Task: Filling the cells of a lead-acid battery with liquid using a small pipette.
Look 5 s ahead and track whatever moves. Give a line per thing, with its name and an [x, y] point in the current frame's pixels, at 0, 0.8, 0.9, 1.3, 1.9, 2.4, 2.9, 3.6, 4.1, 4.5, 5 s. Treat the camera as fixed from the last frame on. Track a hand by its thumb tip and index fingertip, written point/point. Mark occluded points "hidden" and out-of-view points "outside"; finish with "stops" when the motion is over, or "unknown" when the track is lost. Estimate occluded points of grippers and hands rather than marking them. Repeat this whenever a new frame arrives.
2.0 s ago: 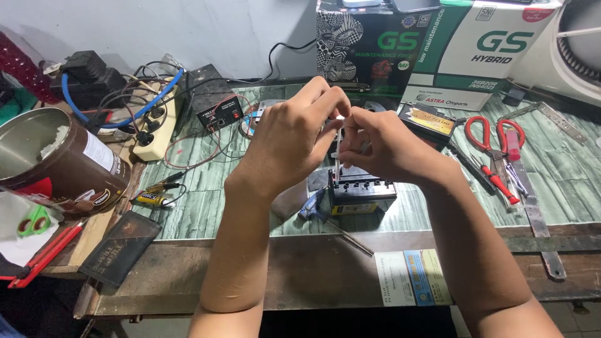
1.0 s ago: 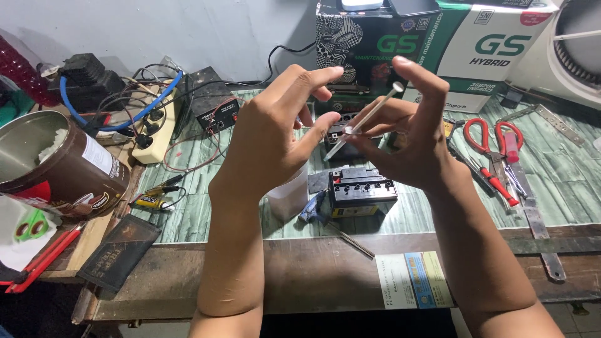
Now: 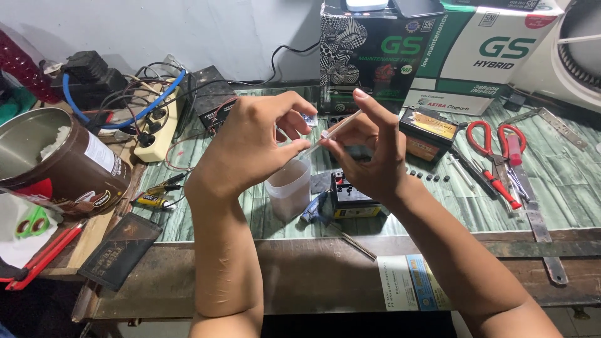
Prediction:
small clear syringe with white plunger: [324, 139] [313, 150] [313, 150] [313, 147] [381, 121] [378, 138] [376, 138] [369, 153] [368, 154] [370, 153] [362, 170]
left hand: [311, 150]/[314, 121] [310, 159]/[310, 136] [309, 159]/[311, 136] [307, 157]/[311, 139] [314, 160]/[314, 138] [331, 161]/[327, 148] [373, 153]/[358, 143] [361, 151]/[349, 145] [363, 153]/[347, 149] [363, 154]/[347, 148] [359, 153]/[354, 143]
right hand: [321, 142]/[357, 96] [315, 152]/[315, 132] [314, 151]/[314, 137] [320, 144]/[312, 132] [387, 97]/[386, 79] [381, 124]/[381, 116] [376, 136]/[379, 127] [371, 146]/[371, 136] [369, 147]/[369, 136] [372, 147]/[371, 135] [360, 166]/[366, 162]

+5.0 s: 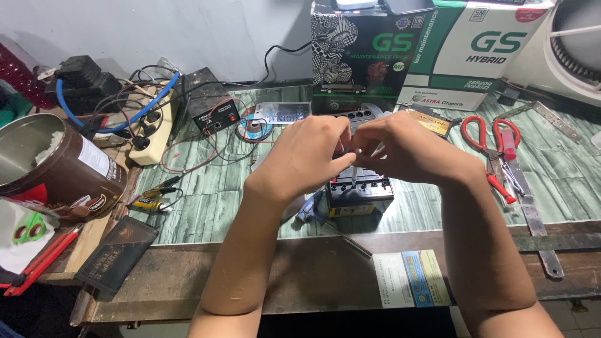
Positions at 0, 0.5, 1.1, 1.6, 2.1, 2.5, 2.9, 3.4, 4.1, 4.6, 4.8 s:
left hand: [352, 152]/[347, 143] [358, 158]/[353, 154] [360, 159]/[357, 150] [362, 162]/[377, 118] [358, 161]/[376, 121] [357, 160]/[373, 120] [359, 159]/[372, 118] [357, 158]/[370, 119] [356, 160]/[371, 124] [355, 159]/[369, 128] [355, 159]/[369, 130]
right hand: [353, 165]/[359, 161] [364, 156]/[369, 154] [362, 157]/[365, 154] [364, 160]/[366, 156] [365, 159]/[370, 148] [363, 160]/[370, 144] [364, 158]/[370, 143] [364, 155]/[373, 140] [361, 153]/[373, 139] [362, 150]/[373, 132] [363, 147]/[375, 129]

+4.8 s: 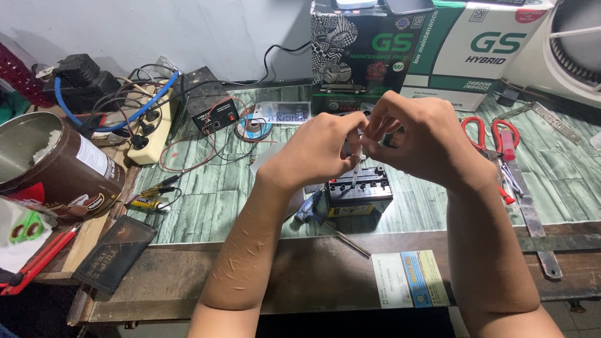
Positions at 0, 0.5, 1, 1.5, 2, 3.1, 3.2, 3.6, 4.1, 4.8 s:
left hand: [355, 159]/[369, 130] [353, 160]/[368, 132] [356, 160]/[366, 134] [354, 160]/[363, 138] [355, 159]/[364, 138] [352, 160]/[364, 134] [352, 161]/[364, 135] [350, 160]/[363, 135] [352, 161]/[365, 138] [353, 157]/[363, 141]
right hand: [362, 147]/[375, 129] [365, 147]/[375, 130] [366, 145]/[375, 144] [366, 138]/[370, 136] [363, 145]/[366, 136] [364, 138]/[373, 139] [363, 135]/[373, 136] [365, 133]/[369, 131] [368, 129]/[369, 124] [371, 125]/[372, 116]

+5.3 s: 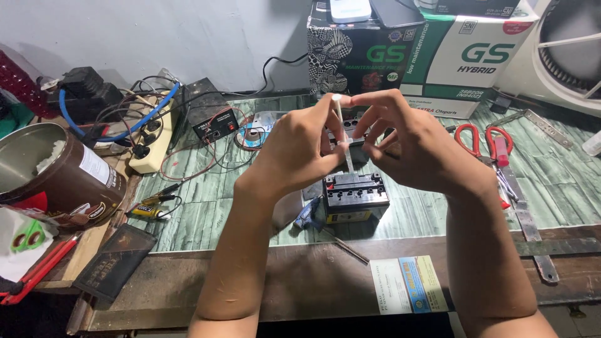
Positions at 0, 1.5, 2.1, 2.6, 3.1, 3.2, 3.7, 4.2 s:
small clear syringe with white plunger: [345, 141] [311, 132] [312, 133] [328, 127] [366, 146] [366, 149] [366, 152] [377, 161]
left hand: [344, 149]/[351, 113] [306, 129]/[324, 104] [313, 131]/[310, 128] [325, 125]/[329, 115] [362, 140]/[371, 134] [364, 141]/[371, 135] [363, 146]/[369, 131] [376, 154]/[384, 134]
right hand: [367, 148]/[355, 106] [309, 147]/[315, 140] [309, 148]/[316, 143] [319, 142]/[332, 131] [363, 159]/[379, 153] [366, 162]/[381, 156] [362, 165]/[375, 161] [384, 155]/[396, 147]

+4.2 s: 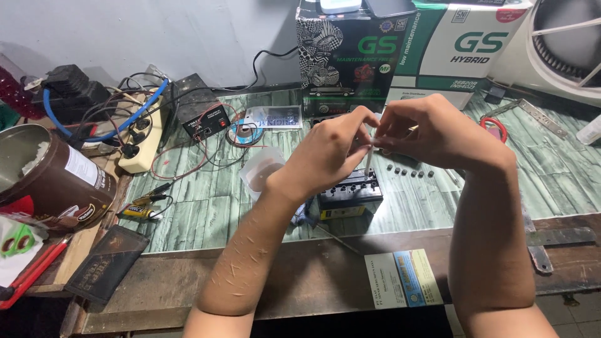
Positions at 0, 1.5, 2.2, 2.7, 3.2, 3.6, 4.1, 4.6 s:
right hand: [376, 150]/[389, 142] [376, 146]/[390, 142] [375, 145]/[383, 133] [365, 153]/[379, 145] [363, 151]/[380, 142] [368, 146]/[390, 143] [369, 152]/[379, 147] [372, 140]/[395, 138]

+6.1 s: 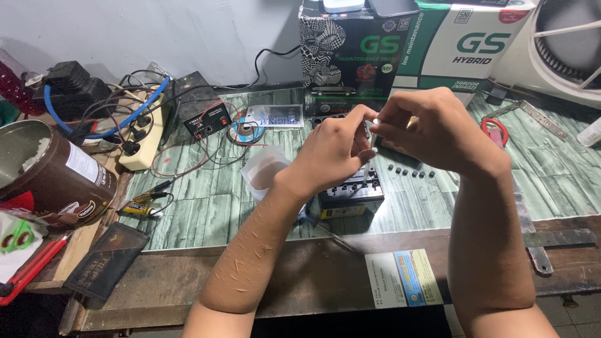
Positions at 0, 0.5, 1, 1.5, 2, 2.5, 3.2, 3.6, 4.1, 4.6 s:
small clear syringe with white plunger: [372, 149] [370, 148] [371, 148] [372, 146] [377, 146] [356, 120] [259, 101] [261, 102] [272, 119] [275, 142]
left hand: [370, 155]/[375, 121] [370, 155]/[374, 122] [373, 154]/[369, 129] [376, 153]/[369, 127] [389, 158]/[379, 126] [366, 137]/[354, 92] [267, 108]/[229, 22] [269, 102]/[239, 30] [272, 119]/[269, 75] [277, 132]/[278, 109]
right hand: [374, 132]/[386, 131] [375, 128]/[389, 132] [371, 124]/[385, 127] [367, 120]/[386, 120] [380, 117]/[393, 116] [359, 135]/[387, 84] [342, 149]/[350, 99] [343, 153]/[349, 102] [343, 152]/[348, 107] [347, 152]/[350, 123]

